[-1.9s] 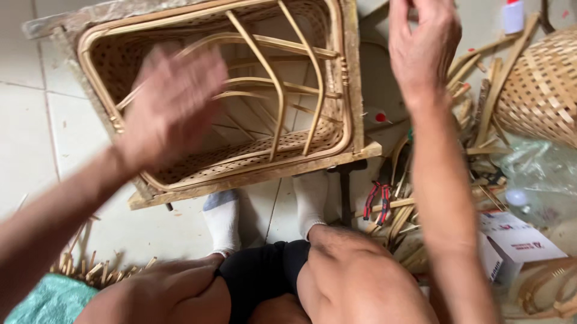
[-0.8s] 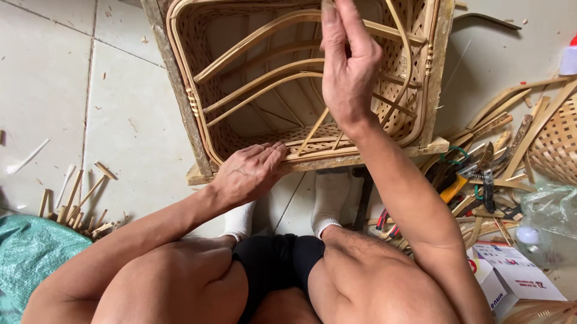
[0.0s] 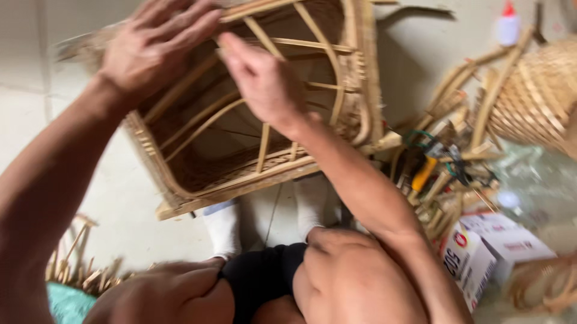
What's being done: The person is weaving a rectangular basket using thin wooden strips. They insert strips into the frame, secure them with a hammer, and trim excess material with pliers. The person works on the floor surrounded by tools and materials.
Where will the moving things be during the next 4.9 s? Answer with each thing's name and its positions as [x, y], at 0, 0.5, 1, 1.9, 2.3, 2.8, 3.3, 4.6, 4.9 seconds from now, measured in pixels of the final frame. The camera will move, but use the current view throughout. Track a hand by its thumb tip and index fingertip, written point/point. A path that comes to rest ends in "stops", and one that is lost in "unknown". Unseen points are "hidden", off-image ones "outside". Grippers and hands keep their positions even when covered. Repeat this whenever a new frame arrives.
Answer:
curved bamboo strip: [263, 112] [256, 69] stops
curved bamboo strip: [458, 70] [458, 70] [455, 59] [514, 77] [524, 11] outside [504, 31] [192, 83] [202, 84]
white glue bottle with red nozzle: [508, 25] [508, 25] [508, 25] hidden hidden outside [492, 12] [439, 15] [439, 15]
left hand: [193, 34]/[220, 12] [185, 106]/[193, 78] [206, 196]/[225, 183] [223, 179]/[217, 155] [222, 179]/[220, 154] [217, 191]/[212, 162] [217, 184]/[212, 159] [215, 180]/[200, 154] [142, 68]/[112, 29]
right hand: [226, 48]/[222, 26] [399, 15]/[399, 14] [448, 55]/[454, 58] [527, 51]/[521, 41] outside outside [490, 9]/[507, 8] [172, 41]/[162, 5] [187, 45]/[176, 14]

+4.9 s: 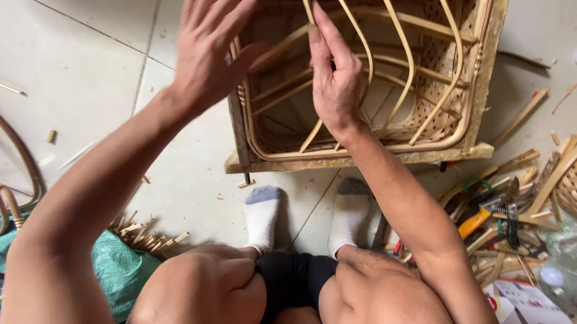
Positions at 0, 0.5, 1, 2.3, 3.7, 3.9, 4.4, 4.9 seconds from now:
curved bamboo strip: [326, 76] [327, 77] [339, 93] [315, 97] stops
dark metal hammer: [380, 229] [380, 229] [380, 229] [324, 184] [377, 163] [383, 185] [434, 180] [471, 168]
left hand: [262, 48]/[258, 7] [262, 6]/outside [284, 36]/[297, 28] [266, 168]/[285, 155] [268, 172]/[259, 142] [277, 176]/[288, 157] [267, 171]/[294, 160] [246, 156]/[224, 115]
right hand: [315, 38]/[318, 8] [312, 53]/[313, 29] [323, 75]/[342, 34] [339, 201]/[338, 175] [383, 195]/[385, 179] [390, 208]/[395, 194] [426, 202]/[431, 189] [457, 191]/[454, 191]

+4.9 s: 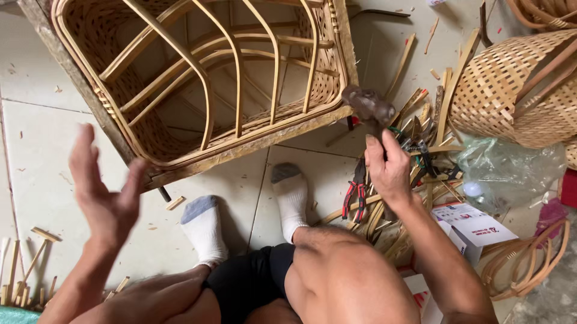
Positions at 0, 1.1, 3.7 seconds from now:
dark metal hammer: [371, 112] [165, 194] outside
left hand: [154, 163]/[108, 126] [93, 150]/[134, 134] outside
right hand: [368, 136]/[367, 138] [205, 200]/[179, 172] outside

